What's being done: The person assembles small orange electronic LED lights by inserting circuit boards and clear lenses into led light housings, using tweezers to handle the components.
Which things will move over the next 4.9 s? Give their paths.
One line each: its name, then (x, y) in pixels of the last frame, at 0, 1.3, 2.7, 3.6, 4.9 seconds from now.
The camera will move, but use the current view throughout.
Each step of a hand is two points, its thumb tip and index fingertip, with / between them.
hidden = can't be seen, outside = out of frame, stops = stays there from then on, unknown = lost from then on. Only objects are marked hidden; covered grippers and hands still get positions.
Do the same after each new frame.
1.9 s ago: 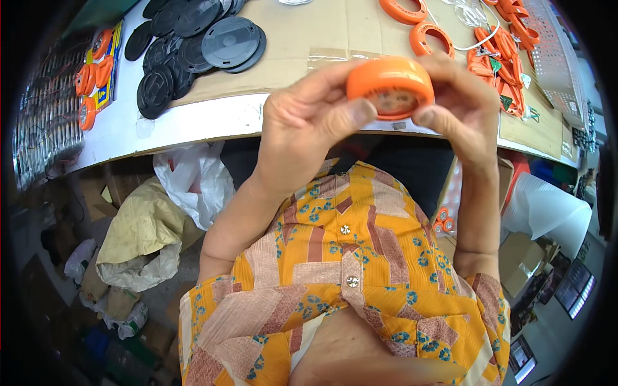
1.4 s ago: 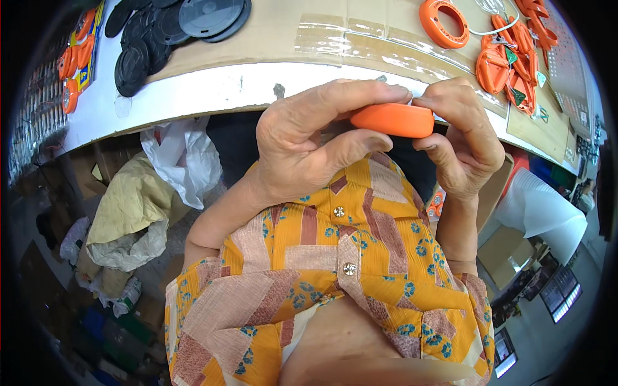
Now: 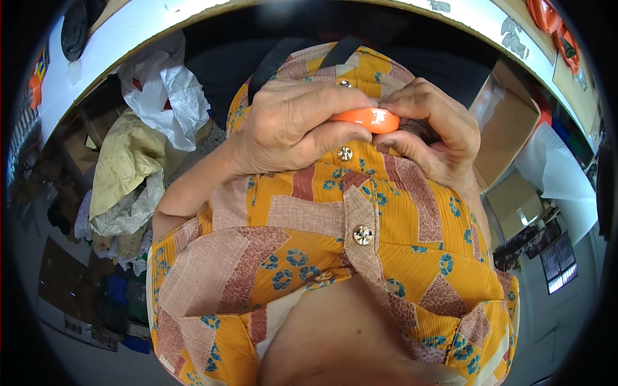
round orange pumpkin LED light: (366, 120) (348, 113) (366, 64) (380, 74) hidden
left hand: (364, 141)/(371, 103) (350, 132)/(347, 92) (368, 71)/(367, 46) (380, 101)/(372, 50) unknown
right hand: (375, 149)/(389, 111) (358, 133)/(372, 103) (400, 55)/(387, 49) (419, 81)/(406, 42) unknown

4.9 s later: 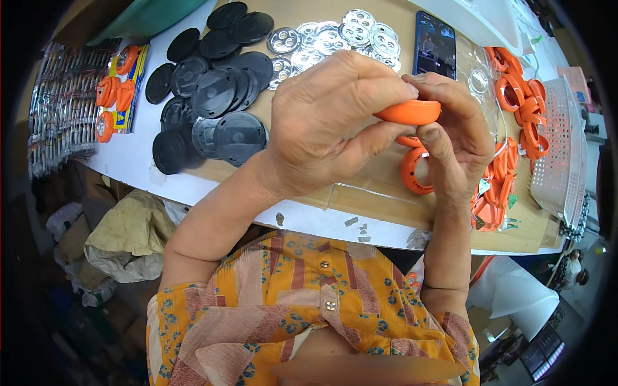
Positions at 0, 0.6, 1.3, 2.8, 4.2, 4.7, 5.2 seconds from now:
round orange pumpkin LED light: (408, 112) (367, 124) (347, 141) (346, 124) (332, 134) (370, 109) (365, 102)
left hand: (397, 130)/(408, 91) (368, 74)/(365, 86) (356, 70)/(365, 81) (352, 56)/(355, 90) (349, 73)/(342, 88) (369, 80)/(366, 90) (374, 107)/(368, 84)
right hand: (420, 129)/(425, 86) (377, 140)/(389, 108) (341, 158)/(360, 136) (365, 126)/(363, 113) (348, 136)/(348, 120) (404, 99)/(383, 97) (401, 104)/(382, 95)

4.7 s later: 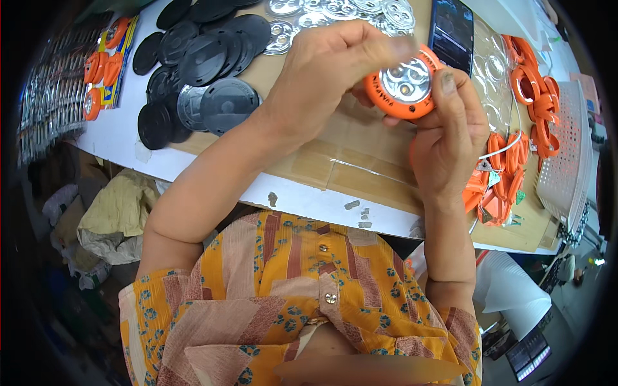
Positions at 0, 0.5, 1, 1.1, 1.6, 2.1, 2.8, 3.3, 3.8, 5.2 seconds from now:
round orange pumpkin LED light: (405, 82) (399, 73) (404, 71) (405, 71) (398, 71) (397, 76) (400, 90) (389, 104) (392, 98) (409, 84)
left hand: (407, 48)/(401, 60) (411, 80)/(404, 53) (415, 81)/(408, 55) (418, 80)/(409, 56) (407, 73)/(400, 53) (406, 80)/(403, 58) (410, 79)/(409, 62) (403, 68)/(396, 77) (393, 50)/(402, 65) (418, 95)/(411, 56)
right hand: (445, 75)/(419, 70) (443, 80)/(419, 68) (448, 76)/(423, 74) (455, 74)/(429, 69) (435, 80)/(419, 72) (444, 74)/(418, 70) (437, 90)/(427, 66) (421, 92)/(410, 78) (428, 79)/(411, 71) (450, 73)/(432, 61)

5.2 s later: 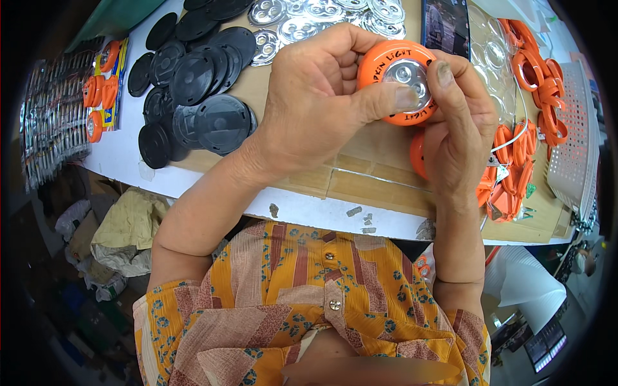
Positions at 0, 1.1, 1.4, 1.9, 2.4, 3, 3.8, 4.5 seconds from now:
round orange pumpkin LED light: (400, 83) (406, 78) (398, 80) (391, 68) (384, 67) (389, 71) (400, 64) (392, 64)
left hand: (409, 95)/(400, 52) (376, 52)/(388, 58) (391, 66)/(392, 62) (382, 71)/(377, 28) (377, 71)/(375, 31) (379, 72)/(386, 42) (387, 71)/(385, 35) (378, 72)/(378, 26)
right hand: (443, 67)/(423, 55) (453, 55)/(411, 56) (436, 66)/(407, 53) (410, 73)/(416, 42) (396, 74)/(408, 58) (391, 85)/(408, 52) (414, 72)/(422, 41) (404, 77)/(424, 48)

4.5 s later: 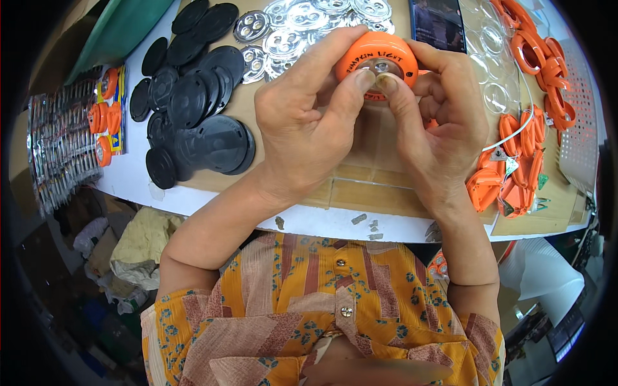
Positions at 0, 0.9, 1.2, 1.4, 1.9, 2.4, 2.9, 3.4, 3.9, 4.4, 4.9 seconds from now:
round orange pumpkin LED light: (378, 67) (378, 59) (378, 56) (380, 59) (371, 51) (376, 52) (377, 61) (382, 67) (405, 71) (399, 71) (376, 60)
left hand: (364, 77)/(358, 29) (362, 73)/(356, 21) (359, 69)/(361, 21) (358, 69)/(362, 18) (361, 61)/(376, 22) (373, 60)/(366, 28) (365, 75)/(360, 32) (367, 81)/(364, 32) (368, 78)/(373, 17) (375, 90)/(378, 40) (370, 76)/(375, 27)
right hand: (393, 78)/(409, 45) (381, 79)/(402, 41) (384, 77)/(405, 36) (387, 76)/(406, 32) (386, 62)/(399, 25) (397, 62)/(410, 28) (390, 74)/(396, 53) (389, 79)/(404, 62) (408, 86)/(457, 57) (404, 81)/(449, 64) (403, 87)/(424, 51)

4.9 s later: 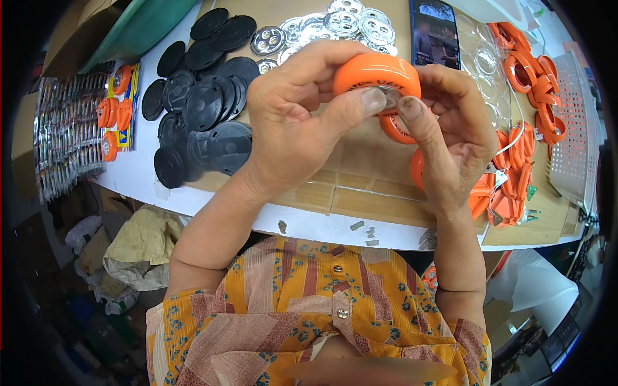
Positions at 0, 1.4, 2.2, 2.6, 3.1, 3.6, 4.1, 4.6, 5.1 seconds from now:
round orange pumpkin LED light: (378, 83) (375, 99) (345, 202) (349, 207) (347, 225) (347, 231) (348, 237) (345, 240) (346, 243)
left hand: (372, 96)/(379, 55) (376, 99)/(381, 76) (335, 203)/(337, 199) (341, 209)/(329, 219) (346, 226)/(344, 220) (344, 232)/(350, 216) (345, 239)/(349, 219) (346, 240)/(351, 222) (348, 248)/(352, 228)
right hand: (399, 106)/(418, 75) (393, 104)/(402, 78) (352, 211)/(362, 218) (351, 213)/(364, 225) (352, 228)/(362, 224) (347, 235)/(360, 233) (353, 240)/(364, 228) (351, 243)/(358, 233) (353, 248)/(361, 237)

